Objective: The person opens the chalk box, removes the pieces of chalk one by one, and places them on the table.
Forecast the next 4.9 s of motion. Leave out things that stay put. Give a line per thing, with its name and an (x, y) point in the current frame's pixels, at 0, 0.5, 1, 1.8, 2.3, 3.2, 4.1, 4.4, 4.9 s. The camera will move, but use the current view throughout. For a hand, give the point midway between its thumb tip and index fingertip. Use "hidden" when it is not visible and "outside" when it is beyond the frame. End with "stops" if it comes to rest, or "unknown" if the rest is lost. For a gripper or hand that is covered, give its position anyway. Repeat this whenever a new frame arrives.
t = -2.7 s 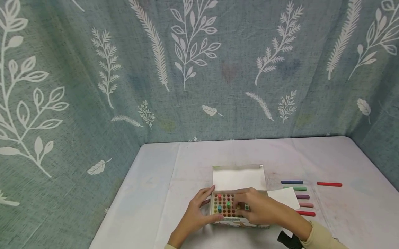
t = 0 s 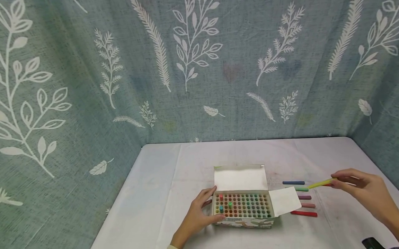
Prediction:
yellow chalk stick: (320, 183) (328, 185) (333, 186) (335, 190) stops
right hand: (323, 177) (331, 178) (336, 180) (338, 187) (337, 187) (301, 177) (263, 188) (251, 192) (231, 199)

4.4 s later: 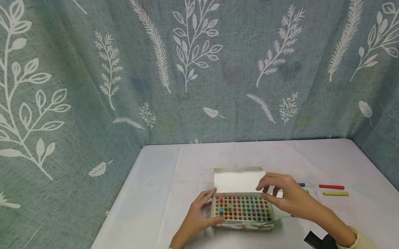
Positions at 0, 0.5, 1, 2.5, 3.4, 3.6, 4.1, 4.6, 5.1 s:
light green chalk stick: (230, 207) (230, 207) (230, 207) (232, 202) (261, 188) (269, 186) (291, 184) (310, 184) (324, 188)
right hand: (251, 194) (231, 201) (219, 208) (223, 198) (257, 185) (268, 184) (293, 181) (313, 182) (325, 184)

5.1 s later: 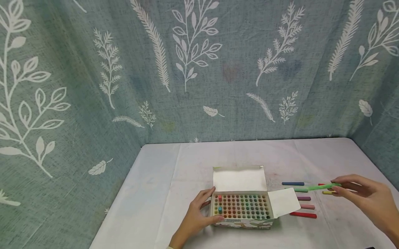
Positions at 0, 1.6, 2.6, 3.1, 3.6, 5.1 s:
light green chalk stick: (322, 187) (341, 202) stops
right hand: (324, 183) (344, 196) (341, 196) (322, 187) (301, 183) (239, 193)

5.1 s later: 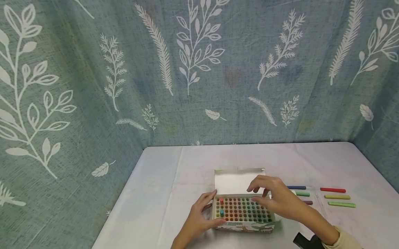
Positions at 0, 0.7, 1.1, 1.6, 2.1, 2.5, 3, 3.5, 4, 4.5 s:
coral pink chalk stick: (222, 201) (222, 201) (222, 201) (221, 201) (222, 199) (223, 198) (224, 196) (229, 189) (238, 188) (248, 190)
right hand: (242, 195) (223, 199) (215, 199) (211, 201) (215, 204) (214, 202) (214, 193) (221, 188) (232, 187) (244, 187)

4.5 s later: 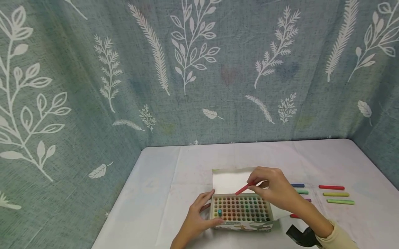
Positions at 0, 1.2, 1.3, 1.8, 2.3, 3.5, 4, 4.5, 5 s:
coral pink chalk stick: (244, 189) (274, 186) (278, 187) (297, 188) (310, 192) (338, 204) (344, 208) stops
right hand: (240, 187) (276, 185) (281, 185) (302, 186) (314, 189) (343, 201) (349, 205) (350, 207) (342, 199)

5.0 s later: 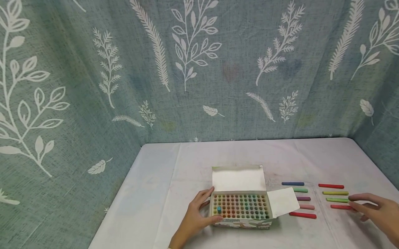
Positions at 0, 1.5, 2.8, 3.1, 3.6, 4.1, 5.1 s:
teal blue chalk stick: (219, 210) (219, 210) (219, 210) (220, 210) (220, 208) (225, 205) (236, 199)
right hand: (341, 198) (254, 196) (209, 212) stops

